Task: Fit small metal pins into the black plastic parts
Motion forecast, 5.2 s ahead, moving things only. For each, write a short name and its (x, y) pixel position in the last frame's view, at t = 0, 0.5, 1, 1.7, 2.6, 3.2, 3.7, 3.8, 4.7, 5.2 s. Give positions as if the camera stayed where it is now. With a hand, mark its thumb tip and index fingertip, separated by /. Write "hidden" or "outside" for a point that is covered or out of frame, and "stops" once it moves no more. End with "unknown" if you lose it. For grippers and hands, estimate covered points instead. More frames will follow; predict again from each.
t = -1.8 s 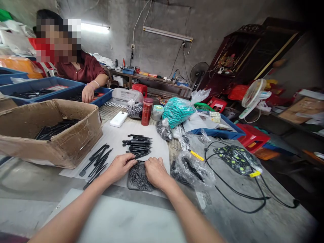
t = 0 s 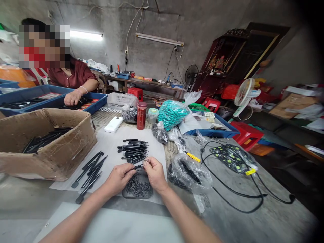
black plastic part: (134, 169) (131, 155) (132, 150) hidden hidden hidden hidden hidden hidden hidden
black plastic part: hidden hidden hidden (97, 159) (123, 162) (132, 167) (134, 169) (134, 169) (135, 169) (135, 148)
left hand: (135, 169)/(135, 174) (132, 154)/(133, 155) (131, 151)/(131, 151) (99, 161)/(95, 162) (124, 164)/(123, 167) (132, 170)/(133, 171) (134, 172)/(135, 174) (134, 172)/(136, 174) (134, 171)/(134, 177) (134, 150)/(135, 150)
right hand: (144, 161)/(144, 165) (148, 157)/(145, 159) (148, 159)/(145, 162) (146, 161)/(145, 166) (141, 171)/(140, 174) (144, 164)/(140, 161) (141, 163)/(142, 165) (141, 164)/(142, 166) (142, 164)/(143, 168) (148, 158)/(147, 164)

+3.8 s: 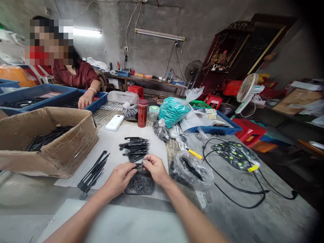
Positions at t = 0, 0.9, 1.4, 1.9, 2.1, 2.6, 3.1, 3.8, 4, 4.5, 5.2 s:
black plastic part: (136, 166) (137, 166) (136, 146) (130, 142) hidden hidden hidden hidden hidden hidden hidden
black plastic part: hidden hidden hidden hidden (103, 154) (103, 149) (121, 169) (129, 164) (131, 165) stops
left hand: (136, 169)/(138, 171) (136, 169)/(136, 174) (136, 148)/(137, 148) (125, 147)/(126, 147) (105, 154)/(103, 156) (103, 152)/(103, 153) (127, 160)/(128, 161) (129, 165)/(132, 166) (131, 166)/(134, 167) stops
right hand: (143, 161)/(144, 163) (144, 161)/(145, 165) (150, 155)/(149, 161) (149, 157)/(148, 162) (148, 158)/(147, 163) (147, 160)/(146, 164) (143, 171)/(142, 173) (144, 166)/(141, 168) (145, 164)/(142, 163) (146, 164)/(145, 161) (145, 166)/(144, 163)

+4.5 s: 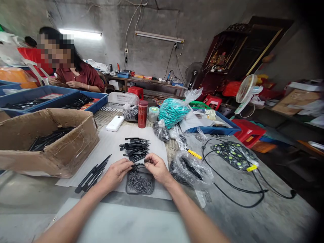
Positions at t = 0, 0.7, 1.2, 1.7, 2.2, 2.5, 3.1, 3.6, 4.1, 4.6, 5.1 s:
black plastic part: (134, 165) (134, 166) (134, 166) (133, 147) (129, 144) hidden hidden hidden hidden hidden hidden
black plastic part: hidden hidden hidden hidden hidden hidden (91, 166) (124, 164) (129, 167) (134, 167) (137, 168)
left hand: (131, 166)/(135, 168) (130, 167)/(134, 169) (130, 168)/(134, 170) (134, 147)/(135, 147) (129, 147)/(129, 147) (99, 162)/(99, 167) (94, 165)/(93, 168) (128, 161)/(129, 161) (131, 167)/(132, 169) (133, 169)/(135, 169) (136, 172)/(138, 172)
right hand: (146, 164)/(145, 161) (145, 166)/(145, 163) (143, 167)/(144, 162) (143, 165)/(141, 164) (145, 163)/(142, 164) (145, 163)/(144, 165) (146, 163)/(144, 166) (142, 174)/(141, 177) (145, 169)/(142, 170) (147, 164)/(143, 162) (146, 162)/(143, 160)

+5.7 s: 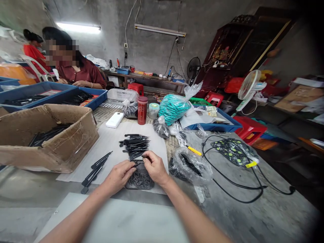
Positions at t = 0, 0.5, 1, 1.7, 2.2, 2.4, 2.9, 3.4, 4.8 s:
black plastic part: (136, 163) (136, 163) (129, 150) (135, 139) hidden hidden hidden hidden hidden
black plastic part: hidden hidden hidden hidden (102, 160) (103, 158) (119, 150) (133, 161) (135, 163)
left hand: (135, 168)/(137, 168) (135, 168)/(136, 171) (130, 151)/(131, 151) (134, 141)/(135, 142) (103, 158)/(102, 160) (103, 157)/(102, 160) (118, 154)/(121, 152) (129, 164)/(134, 163) (129, 167)/(136, 168)
right hand: (146, 158)/(141, 157) (145, 160)/(139, 160) (146, 156)/(143, 153) (148, 155)/(144, 154) (147, 157)/(143, 158) (146, 158)/(142, 160) (143, 168)/(143, 171) (144, 162)/(141, 164) (142, 165)/(140, 161)

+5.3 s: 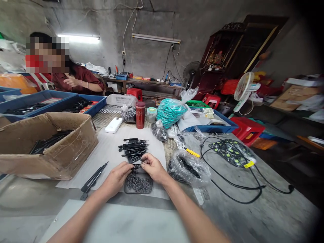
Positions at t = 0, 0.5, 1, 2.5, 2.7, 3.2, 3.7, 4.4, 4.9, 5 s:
black plastic part: (135, 166) (129, 152) (135, 142) hidden hidden hidden hidden hidden hidden hidden
black plastic part: hidden hidden hidden (109, 165) (112, 170) (118, 174) (137, 166) stops
left hand: (131, 169)/(136, 170) (129, 154)/(132, 154) (134, 144)/(136, 144) (112, 165)/(110, 168) (118, 168)/(118, 171) (122, 174)/(123, 175) (137, 170)/(139, 171) stops
right hand: (142, 165)/(141, 162) (144, 159)/(144, 156) (146, 158)/(145, 156) (143, 167)/(142, 170) (144, 168)/(142, 169) (145, 164)/(140, 163) (141, 162)/(143, 164) (140, 163)/(142, 165) (140, 163)/(141, 168) (140, 163)/(140, 168)

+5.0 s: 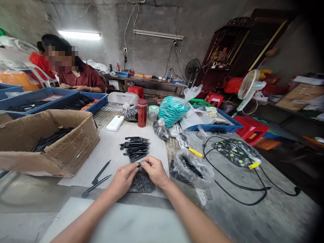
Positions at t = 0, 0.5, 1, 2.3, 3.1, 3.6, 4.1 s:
black plastic part: (139, 165) (138, 164) (133, 141) hidden hidden hidden hidden
black plastic part: (101, 173) (101, 173) hidden (104, 167) (121, 163) (129, 167) (133, 167)
left hand: (138, 168)/(141, 171) (138, 168)/(141, 170) (132, 147)/(136, 145) (104, 167)/(103, 171) (124, 163)/(127, 160) (131, 170)/(133, 168) (133, 173)/(136, 170)
right hand: (142, 162)/(142, 167) (143, 162)/(144, 166) (148, 157)/(147, 161) (147, 160)/(146, 164) (141, 170)/(140, 173) (142, 163)/(141, 161) (141, 161)/(142, 164)

